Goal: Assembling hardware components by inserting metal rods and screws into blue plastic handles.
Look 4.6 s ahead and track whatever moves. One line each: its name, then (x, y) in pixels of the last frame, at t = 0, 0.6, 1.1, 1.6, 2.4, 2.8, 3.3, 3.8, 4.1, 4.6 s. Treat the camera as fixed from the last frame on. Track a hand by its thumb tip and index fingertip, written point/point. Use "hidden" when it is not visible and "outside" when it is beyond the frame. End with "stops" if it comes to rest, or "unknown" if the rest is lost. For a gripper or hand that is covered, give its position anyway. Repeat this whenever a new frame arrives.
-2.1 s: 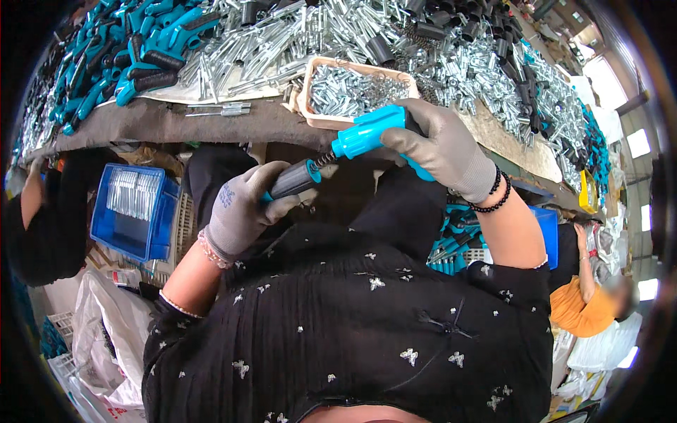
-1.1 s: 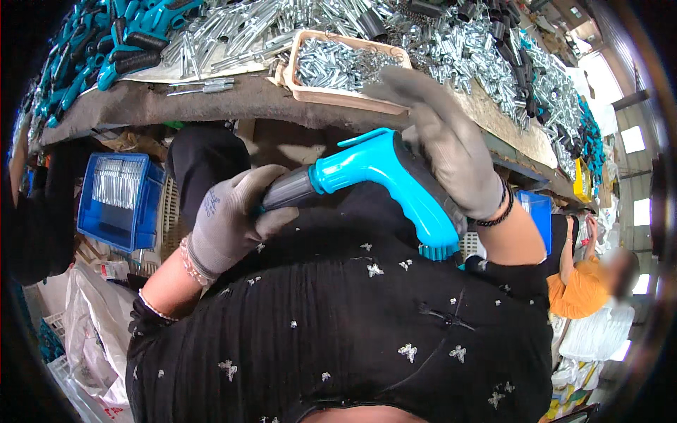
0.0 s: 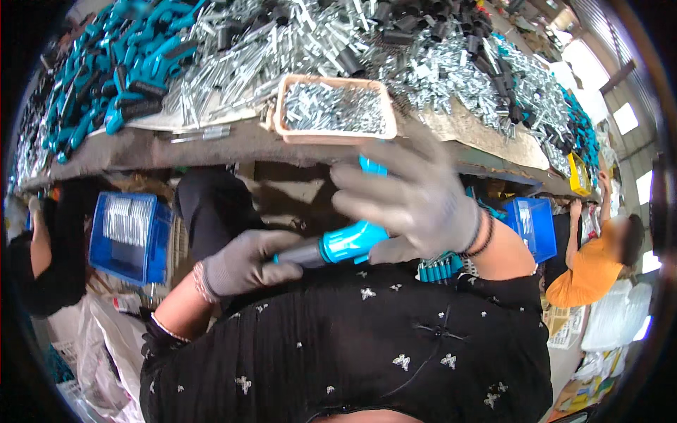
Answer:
blue pistol-grip handle: (365, 235) (367, 211) (346, 227) (356, 170) (162, 208) (169, 212) (170, 216) (162, 223) (169, 219) (166, 215)
blue barrel assembly with black grip: (296, 256) (304, 228) (303, 232) (303, 212) (246, 202) (249, 196) (251, 199) (251, 208) (258, 211) (254, 207)
short metal nozzle tip: hidden hidden hidden hidden hidden hidden (399, 75) (330, 198) (334, 206) (333, 203)
left hand: (301, 270)/(303, 243) (309, 244)/(311, 215) (311, 245)/(318, 221) (319, 226)/(326, 213) (229, 184)/(261, 184) (240, 182)/(264, 184) (241, 187)/(263, 185) (249, 206)/(267, 191) (257, 210)/(270, 195) (259, 206)/(272, 193)
right hand: (374, 238)/(351, 197) (373, 158)/(350, 135) (353, 220)/(319, 205) (418, 186)/(400, 187) (437, 98)/(443, 89) (422, 85)/(426, 66) (395, 84)/(399, 67) (322, 204)/(326, 186) (324, 209)/(322, 203) (330, 202)/(321, 195)

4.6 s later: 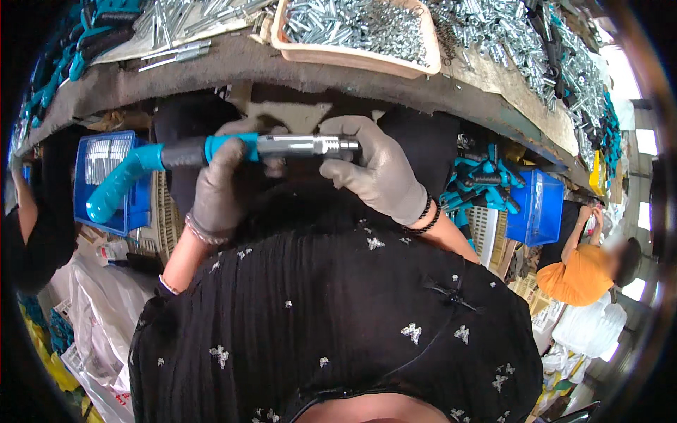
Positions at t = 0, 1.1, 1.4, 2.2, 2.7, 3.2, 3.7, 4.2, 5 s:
blue pistol-grip handle: (122, 177) (96, 172) (96, 163) (105, 155) (373, 139) (361, 132) hidden hidden hidden
blue barrel assembly with black grip: (233, 148) (216, 150) (213, 149) (227, 147) (309, 142) (317, 141) hidden hidden hidden
short metal nozzle tip: (338, 145) (322, 156) (310, 164) hidden hidden hidden hidden hidden hidden
left hand: (238, 148)/(258, 128) (276, 162)/(280, 144) (266, 161)/(276, 144) (279, 149)/(287, 141) (283, 148)/(283, 132) (278, 118)/(268, 101) (316, 147)/(320, 138) (327, 112)/(334, 104) (309, 122)/(322, 122)
right hand: (334, 144)/(323, 133) (298, 164)/(310, 158) (294, 158)/(309, 171) (298, 164)/(310, 151) (360, 142)/(361, 135) (343, 130)/(350, 131) (325, 152)/(327, 147) (321, 152)/(321, 149) (305, 144)/(309, 140)

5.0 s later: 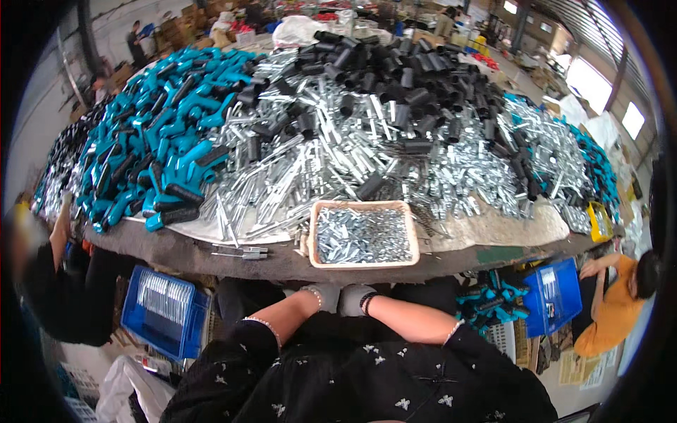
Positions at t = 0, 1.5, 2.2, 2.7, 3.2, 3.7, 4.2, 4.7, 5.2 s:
slotted metal tube: hidden hidden hidden hidden hidden hidden (493, 252) (342, 307) (330, 331)
left hand: (338, 297)/(348, 295) (354, 334)/(366, 313) (325, 328)/(327, 304) (327, 330)/(325, 306) (316, 335)/(318, 316) (322, 332)/(325, 317) (347, 317)/(358, 308) (341, 313)/(339, 296) (337, 348)/(326, 292)
right hand: (336, 311)/(339, 307) (518, 365)/(526, 357) (530, 312)/(526, 313) (526, 320)/(516, 319) (526, 279)/(530, 275) (517, 201)/(523, 200) (472, 257)/(472, 246) (363, 299)/(342, 284) (316, 347)/(332, 331)

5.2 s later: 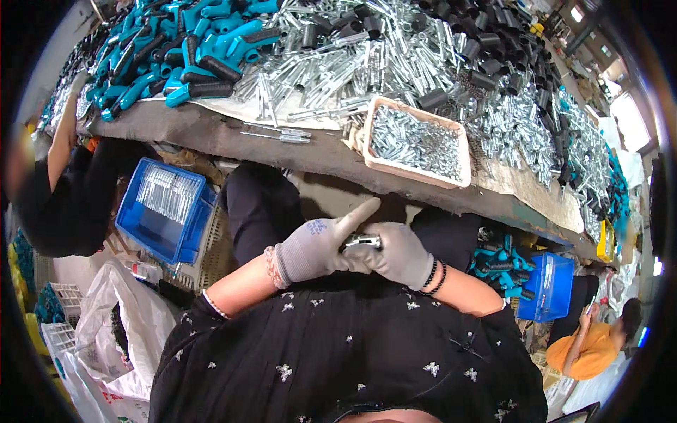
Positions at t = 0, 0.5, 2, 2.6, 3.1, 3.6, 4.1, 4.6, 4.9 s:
slotted metal tube: (362, 241) (333, 234) hidden hidden (200, 196) (366, 216) (339, 238) (351, 248) (362, 260)
metal rod with thick end: hidden hidden hidden hidden (225, 204) (384, 242) (409, 238) (417, 243) (406, 248)
left hand: (365, 264)/(369, 194) (329, 249)/(331, 229) (184, 214)/(187, 200) (173, 195)/(172, 192) (220, 225)/(217, 218) (366, 249)/(362, 243) (332, 246)/(323, 239) (333, 258)/(329, 248) (348, 272)/(344, 257)
right hand: (344, 256)/(362, 243) (358, 220)/(371, 219) (330, 219)/(328, 199) (350, 214)/(345, 210) (331, 217)/(326, 208) (372, 252)/(373, 246) (431, 239)/(433, 237) (417, 244)/(421, 243) (389, 256)/(394, 255)

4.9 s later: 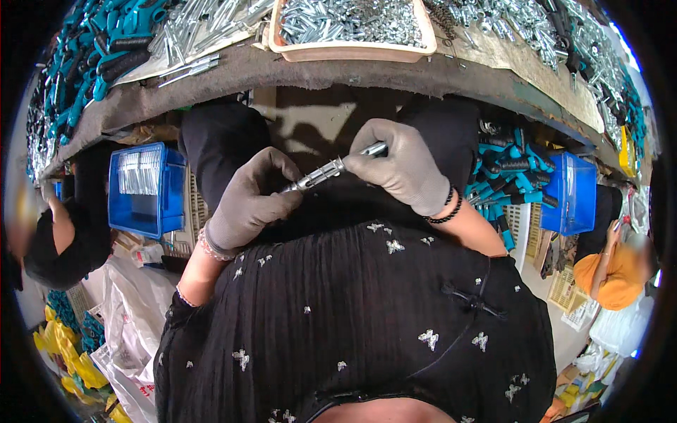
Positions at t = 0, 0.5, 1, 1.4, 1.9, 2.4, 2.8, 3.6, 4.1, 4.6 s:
slotted metal tube: (315, 177) (311, 181) (291, 165) (237, 163) (221, 164) (228, 166) (235, 153) (322, 178) (290, 195) hidden
metal rod with thick end: (370, 151) (336, 167) (318, 143) (251, 139) (231, 140) (239, 144) (249, 128) (364, 159) hidden hidden
blue plastic sleeve: hidden hidden hidden (112, 9) (112, 9) outside outside (409, 147) (347, 168) (324, 164)
left hand: (300, 196)/(292, 178) (295, 197)/(286, 183) (279, 185)/(270, 174) (224, 181)/(224, 179) (208, 182)/(207, 180) (215, 186)/(215, 183) (217, 175)/(217, 174) (303, 182)/(299, 177) (303, 173)/(300, 166) (314, 153)/(334, 152)
right hand: (347, 165)/(357, 162) (339, 158)/(339, 159) (326, 131)/(323, 115) outside outside (169, 4)/outside outside (441, 139)/(431, 131) (365, 166)/(358, 154) (329, 149)/(329, 146)

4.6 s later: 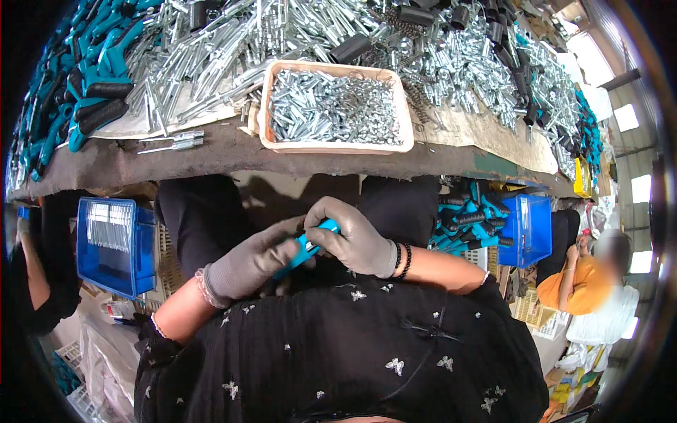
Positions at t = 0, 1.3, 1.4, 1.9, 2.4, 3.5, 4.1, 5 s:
slotted metal tube: hidden (258, 282) (259, 282) (265, 279) (272, 277) hidden (268, 266) (270, 285)
blue plastic sleeve: (305, 247) (278, 234) (286, 228) (290, 222) (288, 205) (305, 210) (269, 182) (275, 205)
left hand: (301, 246)/(312, 234) (277, 247)/(289, 222) (286, 255)/(293, 226) (284, 264)/(289, 218) (286, 230)/(296, 205) (302, 244)/(313, 207) (244, 183)/(285, 176) (239, 222)/(298, 207)
right hand: (309, 235)/(308, 230) (288, 242)/(292, 221) (292, 243)/(295, 216) (331, 204)/(331, 173) (362, 126)/(359, 117) (316, 241)/(317, 225) (382, 119)/(378, 110) (287, 225)/(303, 206)

